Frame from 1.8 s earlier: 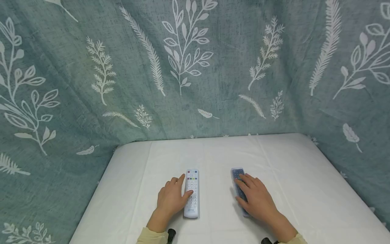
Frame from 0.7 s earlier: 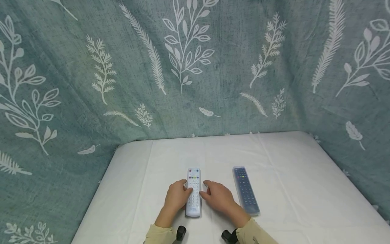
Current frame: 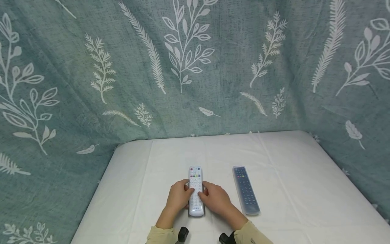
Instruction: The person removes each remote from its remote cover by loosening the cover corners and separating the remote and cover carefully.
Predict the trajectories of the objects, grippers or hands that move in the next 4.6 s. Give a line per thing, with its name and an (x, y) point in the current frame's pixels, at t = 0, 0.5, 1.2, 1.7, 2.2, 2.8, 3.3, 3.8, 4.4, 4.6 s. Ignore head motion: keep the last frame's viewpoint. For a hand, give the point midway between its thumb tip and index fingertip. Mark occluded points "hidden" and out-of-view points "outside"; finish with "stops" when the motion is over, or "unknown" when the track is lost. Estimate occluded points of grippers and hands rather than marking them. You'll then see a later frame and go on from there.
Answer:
white remote in translucent cover: (196, 191) (209, 187) (217, 184) (217, 184) (217, 184) (217, 182) (218, 182) (213, 186) stops
left hand: (196, 182) (208, 179) (216, 179) (216, 180) (216, 179) (216, 178) (213, 173) (215, 173) (215, 173) (213, 171)
right hand: (205, 186) (218, 180) (228, 179) (226, 179) stops

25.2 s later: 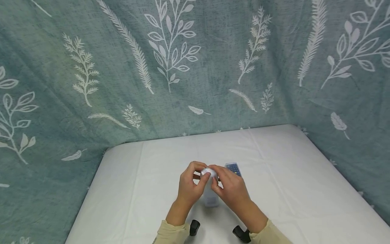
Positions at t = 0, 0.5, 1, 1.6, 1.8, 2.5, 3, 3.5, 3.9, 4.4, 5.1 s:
left hand: (212, 170) (212, 171) (212, 172) (212, 170) (212, 171) (212, 171) (211, 171) (211, 171) (212, 171) (212, 177) (213, 181)

